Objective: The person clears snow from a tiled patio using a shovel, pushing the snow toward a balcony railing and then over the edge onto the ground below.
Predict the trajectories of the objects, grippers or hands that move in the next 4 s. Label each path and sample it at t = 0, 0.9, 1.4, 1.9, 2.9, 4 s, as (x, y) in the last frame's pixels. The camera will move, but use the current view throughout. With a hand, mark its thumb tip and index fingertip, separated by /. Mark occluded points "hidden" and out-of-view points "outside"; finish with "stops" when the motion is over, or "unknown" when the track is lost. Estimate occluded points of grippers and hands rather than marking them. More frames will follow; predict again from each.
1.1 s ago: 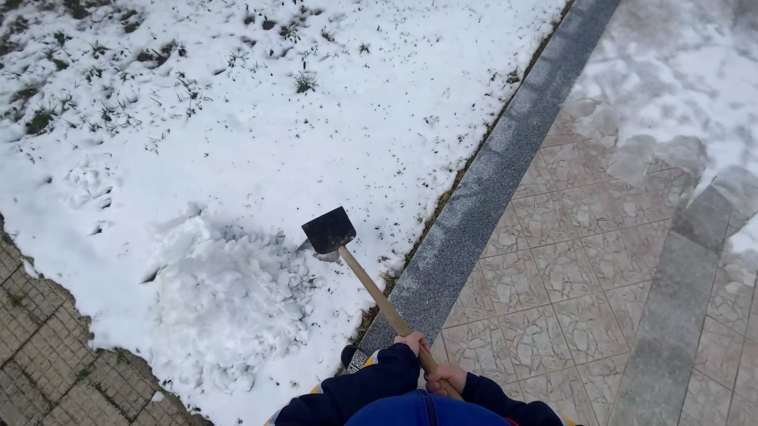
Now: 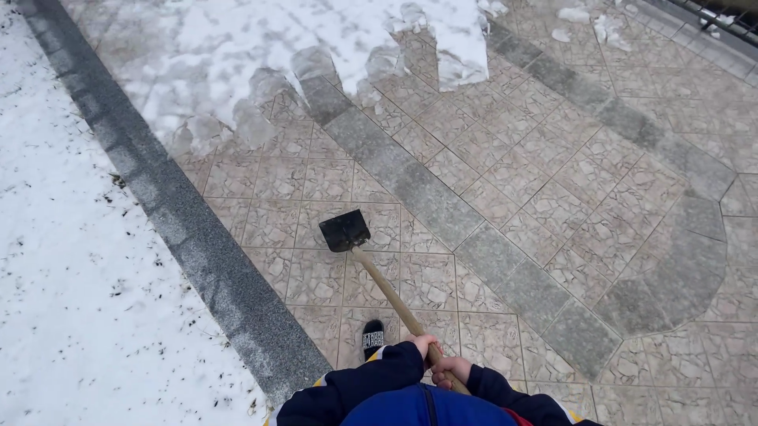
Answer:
black shovel with wooden handle: (388, 292) (442, 217) (496, 182) (514, 144) (545, 63) outside
left hand: (437, 336)/(438, 345) (460, 278)/(451, 274) (516, 235)/(513, 235) (535, 190)/(533, 190) (570, 93)/(564, 96) (551, 19)/(546, 23)
right hand: (432, 370)/(432, 368) (444, 293)/(443, 293) (502, 248)/(504, 249) (526, 197)/(524, 200) (564, 101)/(566, 102) (549, 18)/(552, 17)

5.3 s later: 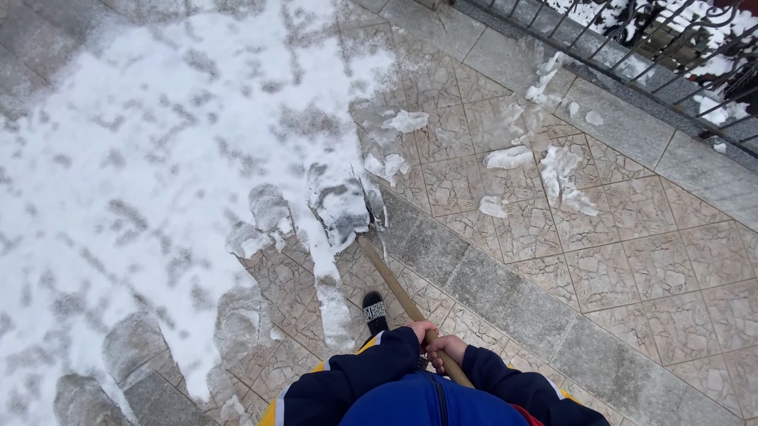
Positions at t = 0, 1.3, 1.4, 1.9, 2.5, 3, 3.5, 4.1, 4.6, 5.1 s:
black shovel with wooden handle: (392, 283) (371, 262) (374, 268) (393, 313) (363, 380) outside outside outside outside outside
clump of snow: (340, 206) (315, 201) (315, 211) (316, 276) (274, 376) outside outside outside outside outside
left hand: (437, 329)/(433, 333) (416, 294)/(419, 302) (421, 294)/(425, 304) (447, 331)/(454, 336) (422, 374)/(430, 378) outside outside outside outside outside
right hand: (427, 350)/(435, 353) (409, 317)/(417, 320) (417, 322)/(427, 327) (450, 357)/(461, 357) (434, 407)/(442, 403) outside outside outside outside outside

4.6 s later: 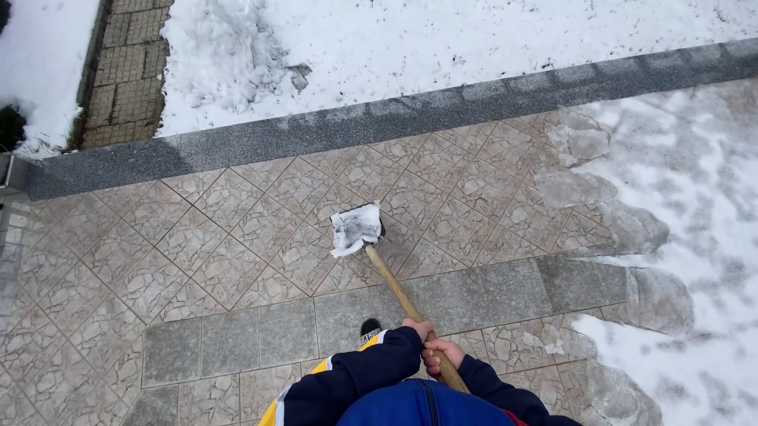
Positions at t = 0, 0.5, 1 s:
black shovel with wooden handle: (394, 286) (340, 230) (317, 166)
clump of snow: (355, 228) (298, 185) (270, 135)
left hand: (432, 327)/(421, 330) (382, 261)/(376, 268) (360, 181)/(357, 192)
right hand: (424, 344)/(430, 349) (376, 276)/(383, 282) (358, 200)/(362, 200)

